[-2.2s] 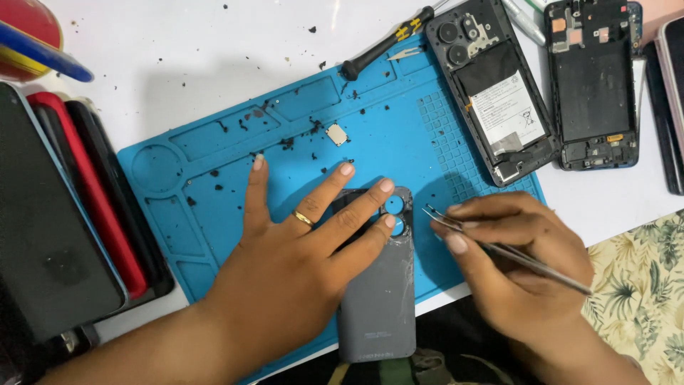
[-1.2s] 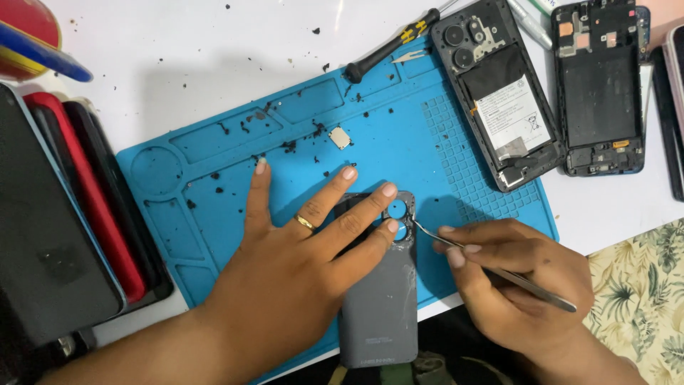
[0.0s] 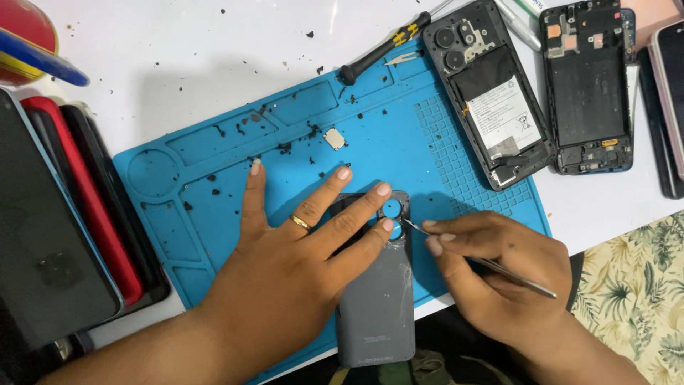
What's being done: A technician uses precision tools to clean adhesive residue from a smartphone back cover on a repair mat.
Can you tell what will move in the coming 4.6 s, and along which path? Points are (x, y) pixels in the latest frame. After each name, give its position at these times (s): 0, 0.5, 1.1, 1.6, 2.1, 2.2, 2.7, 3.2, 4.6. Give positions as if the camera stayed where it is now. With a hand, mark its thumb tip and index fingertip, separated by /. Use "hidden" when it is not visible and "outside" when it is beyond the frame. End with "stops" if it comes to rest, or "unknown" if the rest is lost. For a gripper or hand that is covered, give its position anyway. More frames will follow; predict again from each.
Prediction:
curved metal tweezers: (481, 260) (485, 257) (481, 248) (481, 247) (481, 241) (484, 243) (487, 244) (481, 243) (487, 306)
left hand: (332, 257)/(390, 226) (330, 258)/(388, 227) (332, 255)/(389, 227) (332, 255)/(389, 228) (329, 255)/(388, 225) (331, 255)/(388, 225) (329, 257)/(388, 227) (327, 257)/(389, 227) (385, 327)/(394, 309)
right hand: (434, 245)/(444, 252) (436, 240)/(442, 245) (431, 231)/(436, 236) (429, 229)/(433, 231) (425, 223)/(433, 230) (428, 223)/(436, 237) (431, 227)/(441, 237) (427, 228)/(432, 236) (451, 325)/(459, 300)

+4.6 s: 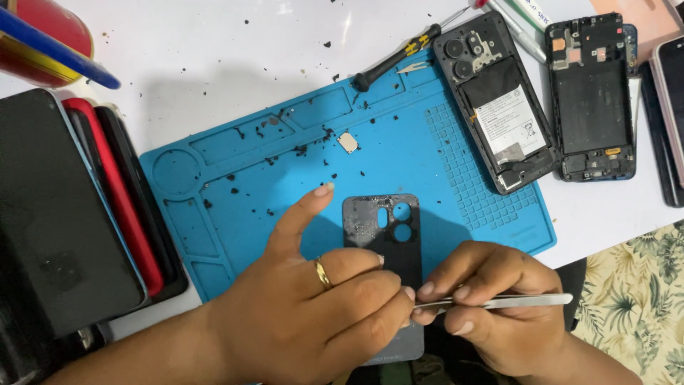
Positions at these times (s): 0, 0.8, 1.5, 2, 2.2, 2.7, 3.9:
curved metal tweezers: (489, 303) (496, 241) (488, 237) (501, 232) (491, 241) (487, 316) (497, 259)
left hand: (393, 319)/(402, 303) (348, 220)/(325, 229) (382, 271)/(387, 208) (381, 269)/(387, 208) (381, 268)/(387, 209) (411, 296)/(410, 272) (381, 277)/(379, 226)
right hand: (455, 321)/(463, 297) (462, 234)/(476, 235) (445, 222)/(458, 234) (459, 217)/(472, 221) (451, 224)/(466, 231) (447, 345)/(466, 306) (458, 257)/(475, 264)

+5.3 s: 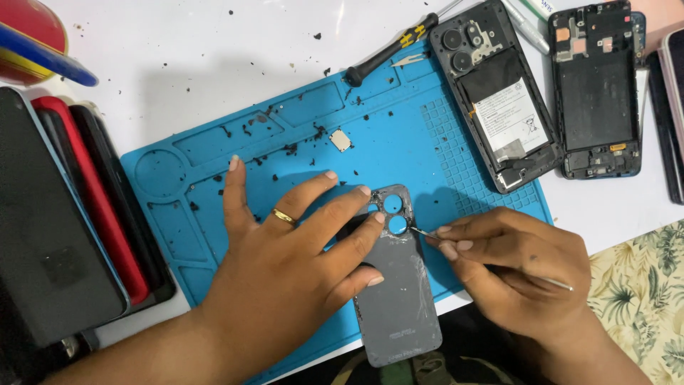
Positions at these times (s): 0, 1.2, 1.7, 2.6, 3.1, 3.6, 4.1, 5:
curved metal tweezers: (492, 260) (476, 260) (493, 258) (488, 254) (489, 256) (490, 253) (493, 252) (489, 244)
right hand: (447, 255)/(463, 258) (433, 250)/(431, 249) (450, 253)/(464, 253) (443, 251)/(452, 250) (438, 246)/(449, 251) (440, 243)/(450, 242) (443, 242)/(453, 242) (438, 229)/(447, 230)

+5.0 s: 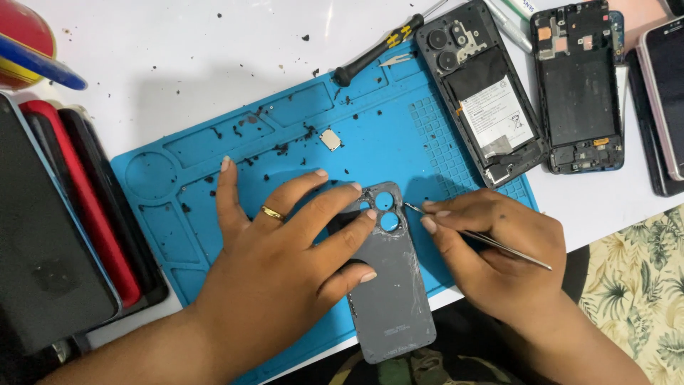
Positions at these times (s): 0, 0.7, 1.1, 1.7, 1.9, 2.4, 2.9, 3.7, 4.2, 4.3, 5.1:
curved metal tweezers: (478, 237) (480, 312) (470, 312) (501, 270) (496, 280) (481, 309) (480, 325) (468, 340) (486, 276) (489, 243) (482, 248)
left hand: (367, 275)/(369, 227) (381, 314)/(383, 313) (385, 340)/(375, 335) (348, 231)/(310, 258) (318, 228)/(350, 209) (382, 320)/(380, 328) (391, 359)/(393, 343) (382, 372)/(379, 377) (322, 279)/(356, 307) (313, 240)/(329, 254) (373, 292)/(376, 240)
right hand: (429, 224)/(437, 225) (433, 336)/(452, 308) (434, 319)/(453, 314) (480, 274)/(492, 261) (465, 282)/(485, 269) (449, 337)/(456, 308) (438, 376)/(429, 339) outside/(441, 346) (492, 283)/(485, 270) (486, 246)/(486, 241) (453, 253)/(461, 250)

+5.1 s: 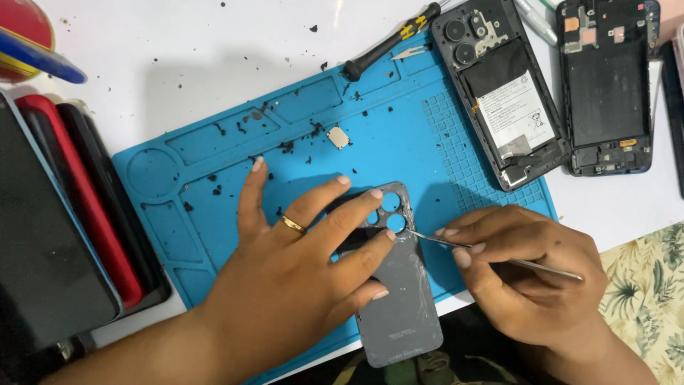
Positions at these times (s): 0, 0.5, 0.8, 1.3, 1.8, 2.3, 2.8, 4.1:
curved metal tweezers: (495, 257) (484, 260) (476, 289) (492, 259) (495, 256) (476, 265) (498, 259) (495, 257)
left hand: (378, 297)/(383, 244) (375, 297)/(384, 243) (377, 296)/(386, 243) (377, 298)/(388, 244) (376, 296)/(384, 240) (377, 296)/(376, 232) (377, 298)/(376, 232) (321, 226)/(347, 204)
right hand: (464, 260)/(473, 258) (464, 261)/(462, 264) (461, 295)/(455, 297) (459, 262)/(468, 264) (465, 261)/(472, 263) (449, 265)/(458, 273) (456, 252)/(467, 256) (472, 245)/(499, 244)

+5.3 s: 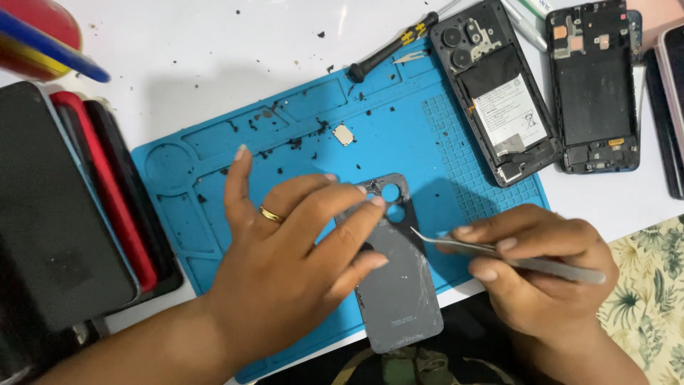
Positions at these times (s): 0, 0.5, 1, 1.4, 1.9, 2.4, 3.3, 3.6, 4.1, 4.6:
curved metal tweezers: (507, 257) (490, 298) (483, 287) (523, 223) (475, 257) (464, 263) (424, 272) (424, 244) (448, 268) (414, 273)
left hand: (380, 264)/(375, 213) (383, 308)/(398, 312) (365, 285)/(375, 306) (375, 244)/(351, 278) (359, 241)/(351, 186) (378, 275)/(365, 195) (377, 280)/(364, 197) (379, 282)/(367, 195) (377, 280)/(365, 196) (376, 275)/(364, 195)
right hand: (482, 261)/(508, 248) (481, 323)/(490, 284) (500, 294)/(514, 277) (577, 197)/(548, 189) (462, 261)/(476, 260) (448, 262)/(459, 265) (421, 299)/(405, 275) (419, 264)/(404, 254) (433, 269)/(432, 261) (405, 293)/(393, 257)

